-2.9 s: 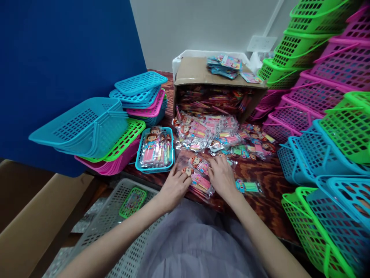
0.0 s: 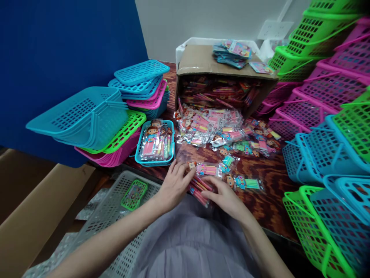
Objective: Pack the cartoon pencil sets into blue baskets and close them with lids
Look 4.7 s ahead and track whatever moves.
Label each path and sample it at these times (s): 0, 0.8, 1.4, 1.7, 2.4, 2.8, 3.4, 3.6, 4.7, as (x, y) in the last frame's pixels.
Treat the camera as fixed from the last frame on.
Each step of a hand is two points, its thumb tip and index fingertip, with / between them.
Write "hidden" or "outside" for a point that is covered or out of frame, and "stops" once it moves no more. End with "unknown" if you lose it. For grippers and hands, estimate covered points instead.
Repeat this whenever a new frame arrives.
bunch of cartoon pencil packs: (195, 187) (197, 190) (195, 186) (197, 185) (199, 186) (200, 185) (201, 185) stops
green cartoon pencil pack: (246, 183) (246, 183) (246, 183) (242, 178) (212, 168) (210, 181) hidden hidden hidden
teal cartoon pencil pack: (227, 163) (227, 163) (234, 162) (235, 155) (213, 156) hidden hidden hidden hidden
green cartoon pencil pack: (243, 148) (243, 148) (243, 148) (243, 148) (243, 148) (243, 148) (243, 148) (243, 148) (236, 162)
pink cartoon pencil pack: hidden hidden hidden hidden hidden hidden (264, 144) (264, 144) (257, 146)
left hand: (187, 182)/(198, 169) (196, 187)/(198, 187) (194, 184)/(203, 183) (195, 183)/(203, 181) (199, 185)/(204, 184) (200, 185)/(204, 184) (197, 184)/(207, 181) stops
right hand: (201, 192)/(198, 181) (207, 179)/(205, 179) (238, 163)/(238, 165) (239, 158)/(239, 161) (220, 175)/(221, 174) (213, 179)/(212, 178) (221, 164)/(219, 160) (247, 156)/(239, 147) (237, 148)/(239, 147)

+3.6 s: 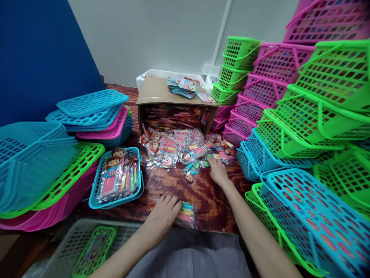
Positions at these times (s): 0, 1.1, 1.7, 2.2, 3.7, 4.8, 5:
bunch of cartoon pencil packs: (177, 211) (179, 211) (178, 213) (178, 212) (185, 196) (187, 212) (183, 209)
green cartoon pencil pack: (208, 163) (204, 178) (204, 194) (181, 208) hidden hidden hidden
pink cartoon pencil pack: (222, 157) (217, 160) (219, 168) stops
left hand: (173, 213)/(181, 205) (175, 213)/(182, 206) (176, 213)/(181, 206) (172, 213)/(179, 193) (187, 197)/(184, 188) (130, 167)/(129, 163) (130, 171)/(129, 169)
right hand: (213, 169)/(205, 161) (203, 164)/(205, 162) (202, 186)/(197, 176) (178, 197)/(172, 191) (193, 180)/(188, 177) (188, 197)/(186, 190) (183, 199)/(181, 191)

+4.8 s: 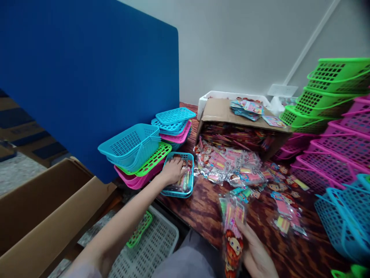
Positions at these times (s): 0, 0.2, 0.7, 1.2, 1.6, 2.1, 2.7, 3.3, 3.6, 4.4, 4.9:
blue plastic basket: (178, 175) (177, 174) (175, 174) (200, 196) stops
bunch of cartoon pencil packs: (233, 234) (229, 228) (202, 193) (195, 190) (205, 192) (207, 192) (206, 192) (203, 189) (199, 192) (203, 194) (203, 195)
left hand: (188, 167)/(186, 163) (185, 170)/(183, 168) (168, 167)/(171, 161) (183, 195)/(188, 179) (193, 187)/(198, 176) (197, 190)/(201, 175) (188, 204)/(199, 181) (194, 191)/(200, 190) (180, 191)/(190, 188) (198, 193)/(200, 179) (199, 197)/(205, 183)
right hand: (238, 218)/(233, 210) (232, 216)/(227, 208) (202, 174)/(201, 172) (196, 170)/(199, 169) (207, 174)/(210, 168) (208, 171)/(216, 160) (210, 176)/(208, 171) (212, 178)/(207, 175) (213, 185)/(211, 176) (209, 198)/(209, 187) (208, 205)/(206, 188)

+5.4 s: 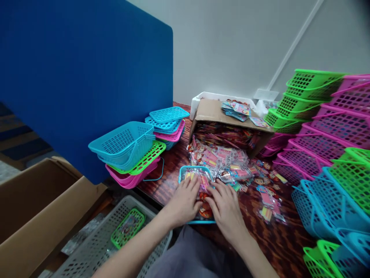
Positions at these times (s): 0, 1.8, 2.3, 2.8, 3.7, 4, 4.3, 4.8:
blue perforated lid: (169, 114) (172, 115) (183, 82) (251, 214) (199, 195) stops
left hand: (202, 203)/(201, 182) (174, 118)/(172, 116) (177, 102)/(180, 96) (220, 228)/(228, 231) (183, 175)/(186, 168) (184, 170)/(185, 168) stops

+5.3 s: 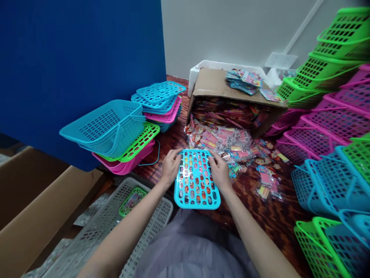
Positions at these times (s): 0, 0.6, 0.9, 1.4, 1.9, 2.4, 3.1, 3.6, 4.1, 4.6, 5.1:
blue plastic basket: (196, 181) (198, 181) (200, 180) (193, 174) (192, 168) (192, 167) (190, 174) (191, 175) (191, 176) stops
blue perforated lid: (196, 178) (198, 177) (199, 176) (191, 171) (191, 165) (191, 164) (189, 171) (191, 171) (191, 173) stops
left hand: (179, 155)/(184, 151) (213, 210)/(218, 188) (208, 202)/(220, 188) (188, 198)/(208, 193) (196, 191)/(204, 182) (194, 190)/(199, 183) (192, 189)/(205, 176) (181, 154)/(181, 156) (174, 155)/(171, 160) (168, 162)/(168, 161) (163, 163)/(168, 161)
right hand: (212, 157)/(209, 151) (211, 156)/(207, 150) (212, 157)/(208, 152) (214, 157)/(214, 159) (215, 155)/(209, 155) (218, 161)/(212, 158) (221, 181)/(213, 167) (213, 150)/(209, 153) unknown

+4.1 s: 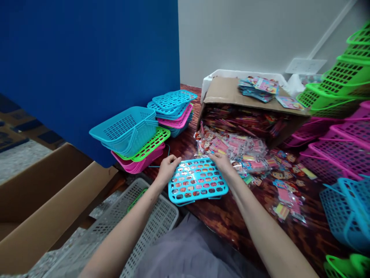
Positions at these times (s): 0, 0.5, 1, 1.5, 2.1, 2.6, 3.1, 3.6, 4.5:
blue perforated lid: (197, 178) (198, 181) (196, 180) (196, 180) (197, 180) (198, 181) (197, 182) (197, 181) (203, 168)
left hand: (182, 159)/(179, 164) (175, 166)/(176, 165) (171, 165)/(176, 165) (174, 174)/(180, 171) (171, 176)/(174, 175) (171, 168)/(170, 171) (172, 167)/(175, 165) (175, 165)/(177, 166) (201, 185)/(207, 175)

